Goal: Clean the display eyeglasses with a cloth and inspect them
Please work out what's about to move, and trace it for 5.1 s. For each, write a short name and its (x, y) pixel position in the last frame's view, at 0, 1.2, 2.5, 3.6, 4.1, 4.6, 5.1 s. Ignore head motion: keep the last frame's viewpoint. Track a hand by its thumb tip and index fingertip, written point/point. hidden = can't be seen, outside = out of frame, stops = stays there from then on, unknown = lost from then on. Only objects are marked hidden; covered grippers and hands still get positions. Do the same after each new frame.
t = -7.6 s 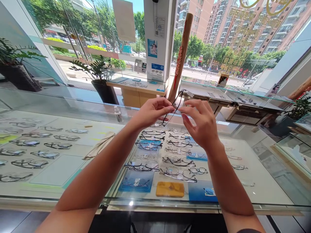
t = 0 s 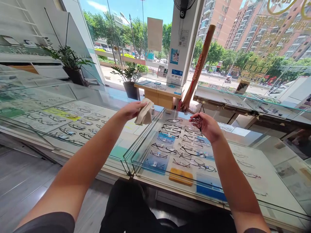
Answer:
black thin-rimmed eyeglasses: (197, 120) (214, 100) (200, 91) (206, 97) (207, 96) stops
beige cleaning cloth: (145, 113) (196, 114) (193, 110) (194, 116) (198, 116) stops
left hand: (151, 104)/(149, 106) (202, 106)/(200, 109) (200, 103)/(195, 104) (202, 111)/(199, 109) (203, 108)/(202, 111) (205, 108)/(204, 113) (205, 108)/(204, 113)
right hand: (199, 113)/(194, 117) (218, 98)/(212, 103) (202, 104)/(203, 106) (205, 103)/(203, 104) (206, 102)/(203, 103) stops

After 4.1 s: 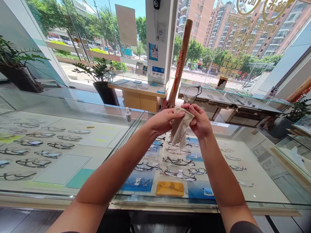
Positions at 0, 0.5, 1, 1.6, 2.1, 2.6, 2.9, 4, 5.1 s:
beige cleaning cloth: (181, 126) (182, 125) (180, 125) (179, 123) (181, 121) (182, 119) (179, 118) (174, 115) (178, 118)
left hand: (187, 113)/(186, 116) (189, 113)/(188, 118) (189, 114)/(189, 119) (194, 112)/(191, 111) (187, 105)/(186, 114) (192, 117)/(188, 115) (188, 106)/(184, 112) (187, 107)/(181, 109) (185, 108)/(183, 112)
right hand: (189, 105)/(187, 106) (191, 105)/(188, 106) (191, 105)/(189, 106) (191, 105)/(189, 105) (190, 105)/(186, 105) (193, 103)/(187, 104) (187, 104)/(182, 104) (177, 113)/(179, 103) (188, 106)/(187, 106)

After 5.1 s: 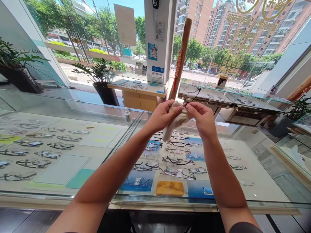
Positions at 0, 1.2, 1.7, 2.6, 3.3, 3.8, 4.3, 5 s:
black thin-rimmed eyeglasses: (189, 97) (189, 101) (191, 108) (192, 108) (186, 105) (195, 99) (190, 97) (189, 109)
beige cleaning cloth: (177, 118) (175, 125) (182, 121) (177, 121) (178, 124) (184, 120) (184, 119) (181, 113)
left hand: (184, 108)/(182, 111) (183, 104)/(183, 112) (190, 114)/(188, 115) (180, 101)/(177, 114) (181, 105)/(175, 113) (191, 113)/(186, 112) (192, 112)/(189, 116) (187, 105)/(185, 112)
right hand: (187, 105)/(186, 105) (186, 105)/(183, 106) (196, 102)/(192, 104) (198, 101)/(196, 104) (186, 104)/(185, 109) (195, 102)/(192, 106) (190, 104)/(188, 109) (198, 101)/(194, 104)

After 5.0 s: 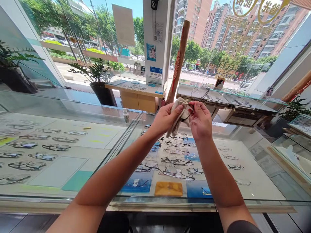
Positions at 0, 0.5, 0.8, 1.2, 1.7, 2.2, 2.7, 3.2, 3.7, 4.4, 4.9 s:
black thin-rimmed eyeglasses: (188, 110) (192, 106) (187, 103) (191, 103) (189, 101) (189, 106) (180, 117) (175, 121) (185, 116) (180, 118) (183, 118)
beige cleaning cloth: (180, 114) (172, 120) (177, 115) (183, 121) (180, 125) (142, 124) (108, 145) (157, 119) (170, 105) (166, 101) (171, 108)
left hand: (186, 106)/(184, 112) (177, 101)/(174, 111) (184, 106)/(182, 114) (190, 116)/(189, 119) (184, 105)/(183, 118) (145, 112)/(141, 119) (118, 136)/(114, 134) (155, 113)/(156, 112) (171, 105)/(170, 98) (169, 101)/(159, 90) (177, 106)/(169, 98)
right hand: (196, 102)/(193, 105) (196, 102)/(193, 105) (186, 105)/(185, 110) (193, 102)/(191, 108) (187, 105)/(185, 109) (193, 104)/(189, 108) (183, 118)/(183, 122) (178, 126)/(179, 128) (187, 121)/(186, 124) (183, 127)/(183, 130) (182, 126)/(182, 129)

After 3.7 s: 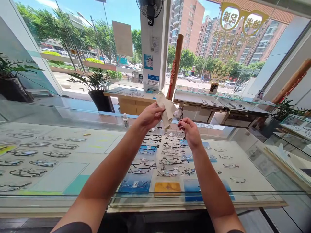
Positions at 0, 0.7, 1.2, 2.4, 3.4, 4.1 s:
beige cleaning cloth: (166, 109) (162, 106) (167, 111) (175, 118) (168, 118) (169, 119)
left hand: (167, 109)/(165, 103) (165, 106)/(156, 96) (171, 110)/(165, 103) (180, 117)/(177, 112) (172, 109)/(172, 113) (170, 110)/(171, 117)

